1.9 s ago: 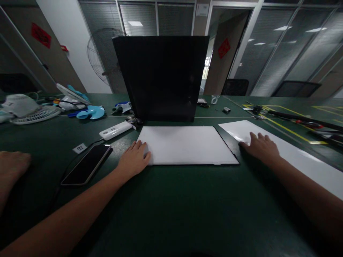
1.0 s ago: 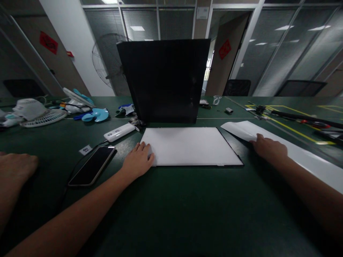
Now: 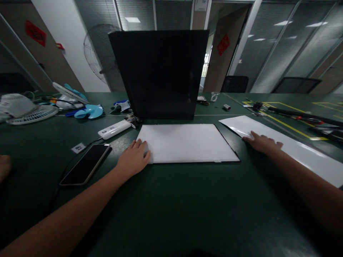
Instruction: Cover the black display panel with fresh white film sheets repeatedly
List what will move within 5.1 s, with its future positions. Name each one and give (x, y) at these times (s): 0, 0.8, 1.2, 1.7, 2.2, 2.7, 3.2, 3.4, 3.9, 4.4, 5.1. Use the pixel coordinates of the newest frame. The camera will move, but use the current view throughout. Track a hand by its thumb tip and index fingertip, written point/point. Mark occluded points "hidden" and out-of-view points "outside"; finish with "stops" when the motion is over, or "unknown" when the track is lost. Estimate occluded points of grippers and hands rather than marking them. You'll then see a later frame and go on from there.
glossy white film sheet: (276, 143) (235, 141) (205, 146) (196, 149) (189, 149) (186, 148) (184, 143) (184, 143) (185, 143) (187, 140) (185, 143)
right hand: (244, 135)/(253, 133) (224, 144)/(224, 135) (208, 168)/(199, 150) (212, 168)/(200, 164) (224, 150)/(220, 140) (229, 140)/(228, 135) (222, 144)/(220, 135) (222, 142)/(220, 136) (226, 142)/(220, 136) unknown

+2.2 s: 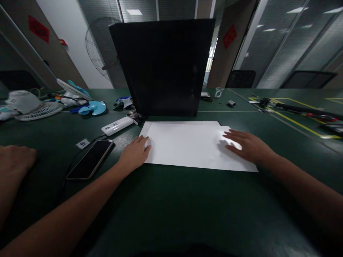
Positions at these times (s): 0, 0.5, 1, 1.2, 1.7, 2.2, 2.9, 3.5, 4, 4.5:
black display panel: (187, 141) (187, 141) (187, 141) (187, 141) (187, 141) (190, 138) (187, 141) (211, 143) (257, 159) (289, 162)
glossy white film sheet: (192, 146) (189, 145) (186, 141) (186, 140) (187, 140) (190, 137) (188, 140) (213, 142) (262, 157) (296, 161)
left hand: (150, 146)/(149, 138) (152, 147)/(149, 139) (151, 146)/(147, 142) (153, 146)/(146, 140) (153, 147)/(146, 139) (153, 146)/(146, 140) (164, 158)/(164, 140) (205, 167)/(209, 162) (234, 150)/(234, 150) (269, 153)/(260, 152)
right hand: (228, 148)/(224, 137) (233, 138)/(233, 132) (226, 142)/(224, 132) (226, 140)/(224, 133) (231, 139)/(224, 134) unknown

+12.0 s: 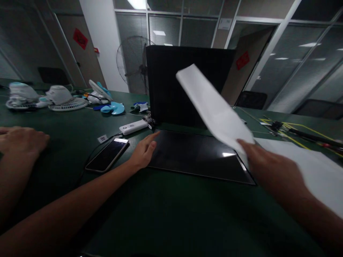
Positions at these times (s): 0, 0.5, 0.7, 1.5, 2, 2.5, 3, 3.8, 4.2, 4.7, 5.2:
glossy white film sheet: (220, 118) (193, 150) (193, 152) (198, 154) (198, 154) hidden hidden hidden hidden hidden hidden
translucent white film sheet: (303, 164) (303, 164) (303, 164) (303, 161) (274, 149) (213, 153) (203, 153) (201, 154) stops
left hand: (156, 141)/(161, 132) (157, 148)/(154, 140) (156, 149)/(156, 141) (159, 150)/(160, 141) (160, 147)/(160, 140) (162, 145)/(159, 136) (163, 152)/(161, 142) (164, 154)/(162, 144) stops
right hand: (252, 161)/(241, 146) (221, 174)/(211, 163) (218, 176)/(209, 164) (275, 159)/(285, 163) (273, 153)/(269, 148) (220, 173)/(213, 159) (238, 159)/(235, 158) (245, 157)/(242, 149) (251, 157)/(250, 149) (277, 159)/(287, 162) (286, 165)/(287, 166)

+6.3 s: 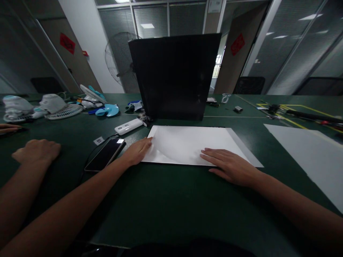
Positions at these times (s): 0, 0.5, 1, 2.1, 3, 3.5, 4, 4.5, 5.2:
translucent white film sheet: (201, 146) (195, 146) (193, 146) (192, 146) (191, 146) (191, 146) (191, 146) (191, 146) hidden
translucent white film sheet: (314, 156) (314, 156) (314, 156) (314, 156) (308, 147) (301, 147) (300, 147) (300, 148) (222, 149)
left hand: (152, 142)/(155, 139) (156, 149)/(153, 138) (154, 145)/(154, 140) (159, 167)/(164, 147) (159, 165)/(163, 149) (159, 166)/(163, 148) (160, 166)/(163, 148) (158, 157)/(162, 147) (156, 151)/(155, 140)
right hand: (212, 170)/(200, 156) (232, 145)/(236, 140) (229, 146)/(231, 140) (224, 153)/(220, 144) (269, 142)/(279, 144) (267, 143)/(275, 143) (265, 140)/(277, 141) (273, 136)/(273, 134) (219, 161)/(211, 150)

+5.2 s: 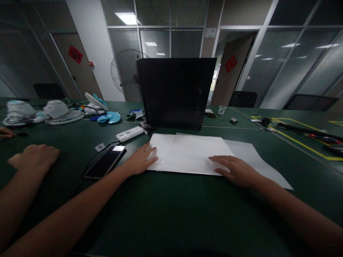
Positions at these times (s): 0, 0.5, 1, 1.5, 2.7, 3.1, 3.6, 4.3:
translucent white film sheet: (220, 157) (210, 157) (207, 157) (204, 157) (192, 154) stops
right hand: (218, 170)/(209, 159) (240, 151)/(245, 148) (236, 151)/(241, 143) (238, 150)/(247, 148) (235, 154)/(232, 144) (232, 155)/(231, 145) (232, 153)/(231, 148) (226, 158)/(224, 151)

